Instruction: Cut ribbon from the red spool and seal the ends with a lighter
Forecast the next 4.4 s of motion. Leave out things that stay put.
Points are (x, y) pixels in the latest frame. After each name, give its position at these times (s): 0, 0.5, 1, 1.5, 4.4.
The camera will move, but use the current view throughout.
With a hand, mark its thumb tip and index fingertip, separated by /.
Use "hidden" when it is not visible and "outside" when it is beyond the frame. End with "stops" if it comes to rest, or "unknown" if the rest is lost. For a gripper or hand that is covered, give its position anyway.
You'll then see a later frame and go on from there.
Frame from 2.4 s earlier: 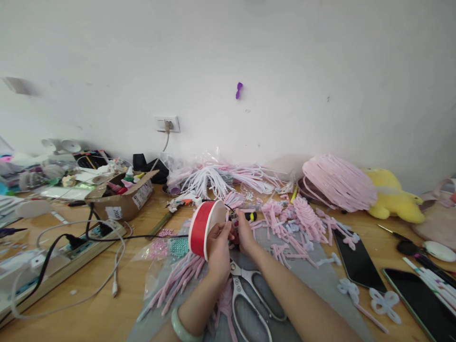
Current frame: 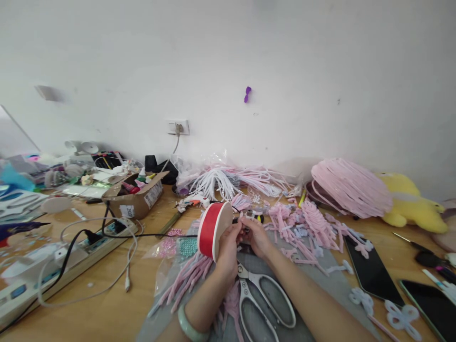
small white patterned lighter: (245, 226) (254, 215) (255, 218) (253, 222) hidden
short pink pipe cleaner piece: (239, 221) (243, 220) (247, 225) (247, 227) (241, 221)
right hand: (241, 218)/(242, 225) (243, 218)/(247, 222) (247, 225)/(249, 227) (251, 213)/(250, 222) unknown

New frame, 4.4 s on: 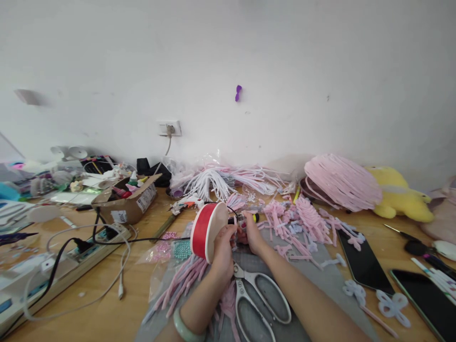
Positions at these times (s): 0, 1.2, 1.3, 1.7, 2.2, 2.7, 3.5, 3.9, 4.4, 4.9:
short pink pipe cleaner piece: (235, 220) (236, 220) (235, 221) (234, 221) (235, 221) (235, 220) (235, 221) (237, 221) (268, 259) (214, 271)
left hand: (237, 226)/(237, 231) (237, 225)/(232, 230) (236, 225)/(231, 230) (236, 225)/(231, 230) (236, 225)/(232, 230) (237, 225)/(233, 231) (237, 224)/(232, 231) (238, 225)/(233, 230) (266, 261)/(262, 261) (207, 293)/(212, 306)

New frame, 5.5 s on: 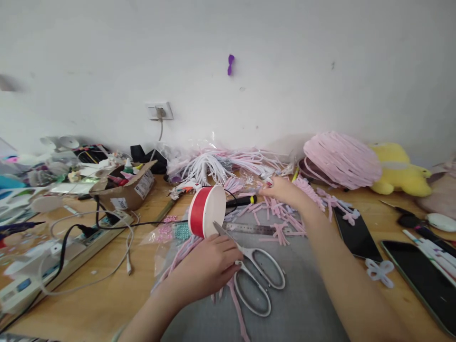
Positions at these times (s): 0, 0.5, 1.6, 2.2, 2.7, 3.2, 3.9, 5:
small white patterned lighter: (268, 183) hidden hidden (256, 187) (250, 188) (244, 200) (241, 207) (241, 208)
short pink pipe cleaner piece: hidden hidden hidden (252, 204) (241, 206) (234, 207) (229, 202) (233, 201)
left hand: (240, 263)/(239, 266) (270, 251)/(266, 255) (269, 254)/(266, 258) (252, 220)/(253, 235) (242, 211)/(243, 212) (238, 210)/(238, 215) (232, 209)/(233, 215) (234, 209)/(233, 218)
right hand: (260, 192)/(264, 191) (256, 213)/(257, 206) (248, 212)/(245, 211) (255, 205)/(253, 202) (235, 200)/(243, 198) (244, 191)/(239, 196) (241, 195)/(235, 207) (240, 194)/(241, 214)

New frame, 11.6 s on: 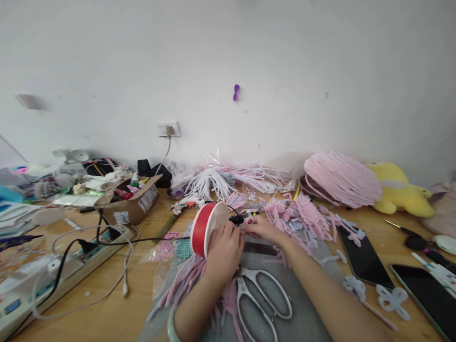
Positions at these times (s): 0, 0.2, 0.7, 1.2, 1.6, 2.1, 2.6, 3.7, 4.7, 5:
left hand: (239, 235)/(239, 235) (239, 234)/(240, 237) (242, 227)/(242, 236) (246, 228)/(246, 236) (247, 228)/(247, 236) (246, 228)/(248, 235) stops
right hand: (239, 228)/(246, 234) (245, 213)/(245, 227) (246, 209)/(249, 233) (244, 213)/(247, 228) (246, 214)/(247, 229) unknown

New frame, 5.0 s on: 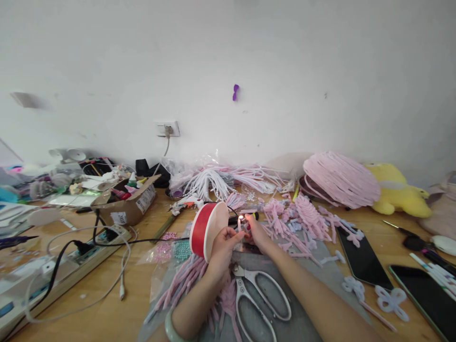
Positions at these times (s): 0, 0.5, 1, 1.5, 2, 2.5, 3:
small white patterned lighter: (244, 225) (245, 225) (244, 225) (245, 224) (250, 226) (249, 222) (262, 205)
short pink pipe cleaner piece: (239, 224) (240, 225) (239, 225) (240, 224) (256, 242) (215, 272) hidden
left hand: (245, 232)/(235, 238) (246, 232)/(236, 238) (245, 231)/(237, 236) (243, 232)/(235, 236) (252, 247)/(246, 247) (199, 301)/(207, 308) (216, 291)/(217, 295)
right hand: (245, 215)/(246, 230) (246, 214)/(246, 229) (246, 214)/(247, 228) (247, 212)/(247, 226) (251, 207)/(249, 229) (250, 208)/(249, 230) (260, 220)/(264, 221)

